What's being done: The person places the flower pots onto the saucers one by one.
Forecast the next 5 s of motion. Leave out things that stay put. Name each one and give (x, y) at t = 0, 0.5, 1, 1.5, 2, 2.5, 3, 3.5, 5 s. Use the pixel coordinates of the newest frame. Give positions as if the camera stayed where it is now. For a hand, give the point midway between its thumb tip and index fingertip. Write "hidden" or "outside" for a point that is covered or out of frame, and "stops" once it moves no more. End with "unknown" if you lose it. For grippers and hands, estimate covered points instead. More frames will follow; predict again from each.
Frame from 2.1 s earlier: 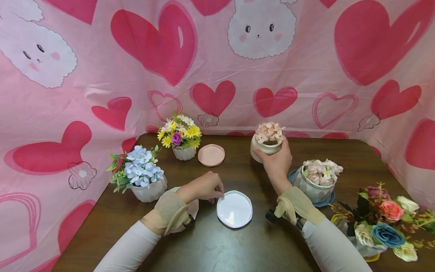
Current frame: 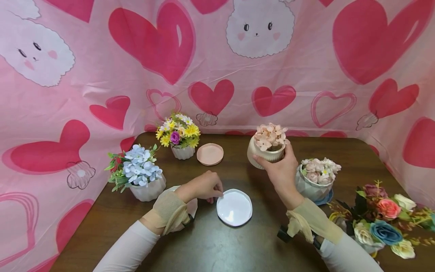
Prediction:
cream ribbed pot with peach flowers: (268, 147) (268, 150) (265, 153) (263, 157) (262, 161) (262, 164) (262, 167) (261, 170) (255, 177)
right hand: (268, 146) (267, 150) (265, 154) (264, 159) (263, 162) (264, 166) (264, 170) (262, 173) (257, 180)

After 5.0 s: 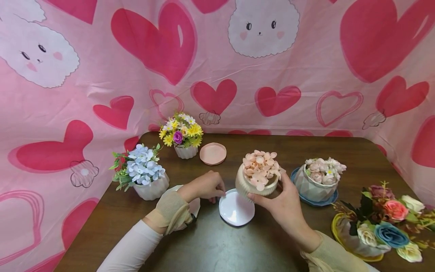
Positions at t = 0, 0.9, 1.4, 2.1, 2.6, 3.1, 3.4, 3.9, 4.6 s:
cream ribbed pot with peach flowers: (258, 177) (252, 182) (251, 184) (247, 187) (246, 188) (245, 189) (244, 190) (243, 191) (241, 192)
right hand: (260, 179) (255, 184) (253, 187) (249, 189) (247, 190) (247, 191) (247, 192) (245, 194) (243, 195)

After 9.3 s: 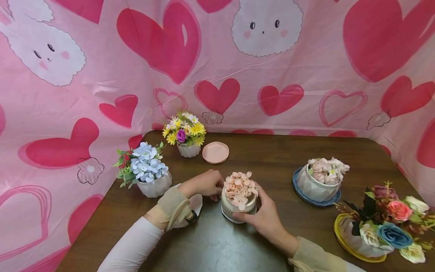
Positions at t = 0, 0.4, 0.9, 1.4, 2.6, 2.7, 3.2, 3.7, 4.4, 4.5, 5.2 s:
right hand: (241, 198) (241, 199) (242, 199) (241, 200) (240, 198) (240, 198) (240, 198) (241, 202) (245, 199) (248, 199) (256, 213)

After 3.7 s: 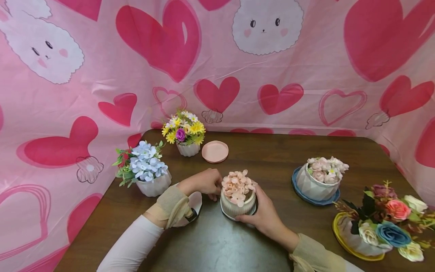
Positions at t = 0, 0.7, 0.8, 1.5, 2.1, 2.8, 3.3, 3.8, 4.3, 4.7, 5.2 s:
cream ribbed pot with peach flowers: (238, 196) (238, 195) (238, 195) (238, 195) (238, 195) (238, 195) (246, 188) (254, 176) (263, 167) (268, 162) (271, 159)
small white saucer: (238, 204) (238, 204) (238, 204) (238, 204) (238, 204) (238, 204) (246, 196) (253, 185) (262, 177) (266, 171) (269, 169)
left hand: (222, 195) (221, 195) (221, 195) (222, 196) (221, 195) (223, 193) (230, 188) (238, 179) (247, 171) (251, 166) (255, 163)
right hand: (241, 201) (245, 198) (247, 198) (255, 212) (253, 222) (253, 226) (259, 218) (266, 205) (277, 193) (283, 188) (285, 185)

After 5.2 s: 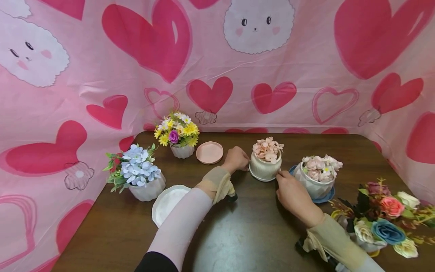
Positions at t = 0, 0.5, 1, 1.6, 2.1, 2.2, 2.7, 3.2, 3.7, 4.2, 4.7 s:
small pink saucer: (209, 153) (209, 153) (209, 153) (209, 153) (209, 153) (209, 153) (209, 153) (210, 153) (210, 155) (212, 158) (218, 165)
left hand: (250, 163) (249, 163) (233, 162) (202, 157) (185, 154) (182, 153) (180, 147) (181, 144) (183, 141) stops
right hand: (281, 185) (278, 186) (263, 192) (238, 191) (222, 181) (220, 180) (214, 174) (214, 171) (214, 171) (217, 174) (224, 184)

